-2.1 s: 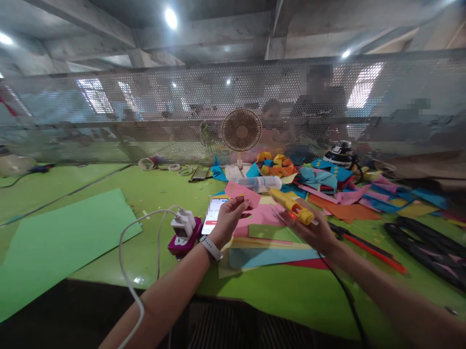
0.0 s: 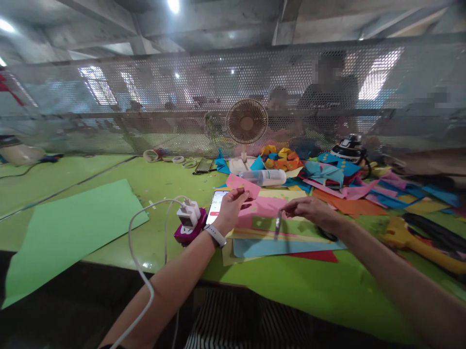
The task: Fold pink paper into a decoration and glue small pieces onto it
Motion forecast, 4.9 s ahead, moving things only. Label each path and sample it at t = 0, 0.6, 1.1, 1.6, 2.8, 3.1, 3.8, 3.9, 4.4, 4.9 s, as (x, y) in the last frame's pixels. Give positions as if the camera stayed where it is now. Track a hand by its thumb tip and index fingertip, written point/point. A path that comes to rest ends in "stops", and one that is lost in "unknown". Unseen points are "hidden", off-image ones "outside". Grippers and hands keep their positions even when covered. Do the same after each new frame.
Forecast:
metal tweezers: (277, 224) (274, 237) (276, 190) (287, 196) (280, 199) (280, 199) (280, 199) (280, 199) (275, 201) (271, 205)
right hand: (293, 209)/(282, 211) (278, 226)/(271, 226) (273, 199)/(273, 188) (278, 194)/(278, 198) (271, 197)/(271, 200) (271, 197)/(270, 199) (270, 197)/(270, 199) (270, 198)/(269, 199) (268, 199)/(267, 201) (264, 205)/(261, 206)

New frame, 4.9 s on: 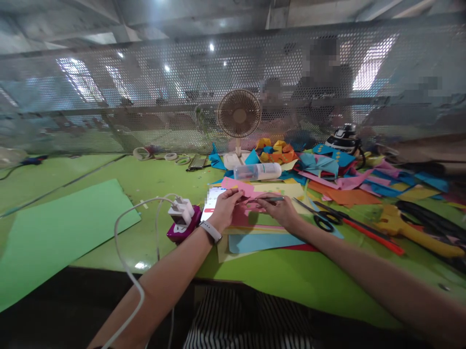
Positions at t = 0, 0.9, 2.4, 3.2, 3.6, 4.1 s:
metal tweezers: (266, 200) (266, 200) (285, 180) stops
left hand: (247, 192)/(243, 192) (243, 191)/(239, 191) (253, 192)/(251, 192) stops
right hand: (259, 200)/(256, 201) (258, 201)/(256, 201) (282, 176)/(279, 177) stops

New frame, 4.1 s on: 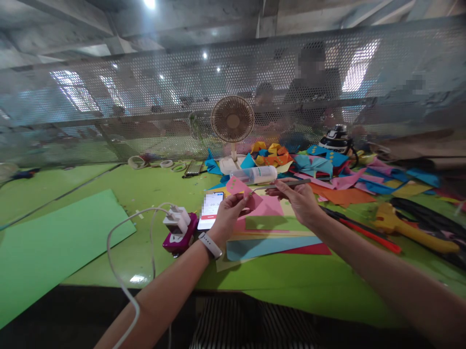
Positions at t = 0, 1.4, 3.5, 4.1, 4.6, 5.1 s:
yellow hot glue gun: (399, 224) (399, 224) (395, 186) (276, 201) stops
metal tweezers: (280, 185) (274, 199) (285, 206) stops
left hand: (250, 198)/(250, 197) (258, 203)/(259, 201) (242, 194)/(242, 192) (246, 197)/(247, 195) stops
right hand: (277, 182)/(274, 183) (262, 200)/(262, 190) (383, 199)/(385, 197) (270, 210)/(277, 215) stops

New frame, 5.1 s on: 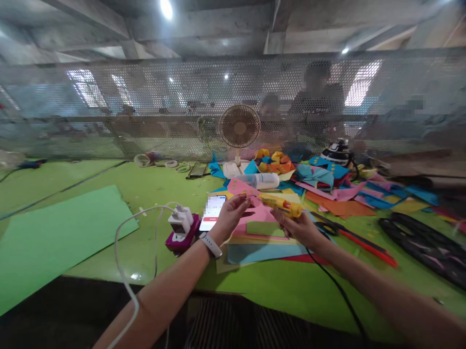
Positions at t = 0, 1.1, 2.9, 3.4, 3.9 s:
folded pink paper decoration: (243, 189) (243, 189) (236, 185) (232, 184) (231, 188)
yellow hot glue gun: (284, 207) (283, 206) (417, 241) (407, 239) (407, 239)
left hand: (252, 201)/(252, 199) (252, 201)/(252, 201) (244, 194)/(243, 194) (241, 192)/(240, 192) (240, 194)/(239, 195)
right hand: (272, 216)/(278, 221) (271, 219)/(275, 220) (408, 242)/(413, 236) (301, 216)/(295, 215) (293, 223)/(293, 224)

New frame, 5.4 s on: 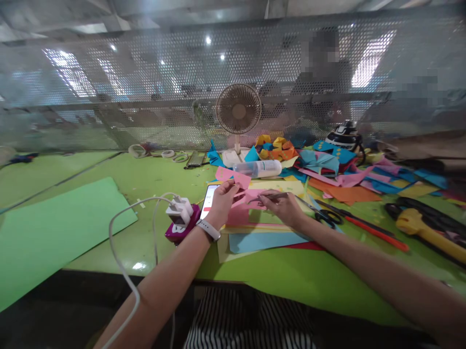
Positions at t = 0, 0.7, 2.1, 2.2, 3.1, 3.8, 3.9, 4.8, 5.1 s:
folded pink paper decoration: (233, 177) (234, 178) (241, 184) stops
metal tweezers: (269, 197) (267, 200) (278, 185) (278, 185) (279, 183) (279, 183) (279, 184) (282, 180) (284, 179)
left hand: (242, 185)/(241, 186) (242, 185)/(241, 186) (249, 189)/(247, 190) (249, 189)/(247, 190) (251, 191)/(247, 187) (249, 190)/(244, 183) (249, 190)/(243, 183) (251, 190)/(248, 187) (253, 190)/(251, 189)
right hand: (261, 198)/(257, 199) (258, 202)/(254, 202) (276, 182)/(272, 184) (276, 181)/(272, 183) (279, 179)/(274, 182) (279, 179)/(274, 181) (279, 179)/(274, 181) (282, 176)/(279, 176) (282, 176)/(279, 176)

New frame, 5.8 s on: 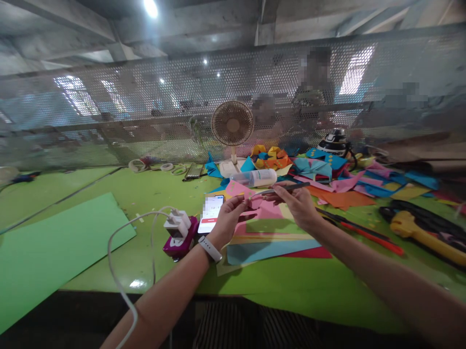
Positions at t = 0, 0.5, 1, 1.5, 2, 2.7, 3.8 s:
metal tweezers: (277, 190) (277, 190) (276, 190) (276, 190) (277, 194) (280, 200) (282, 196)
right hand: (275, 187)/(272, 187) (276, 187)/(273, 187) (275, 188)/(273, 188) (275, 188)/(272, 189) (268, 196)/(265, 186) stops

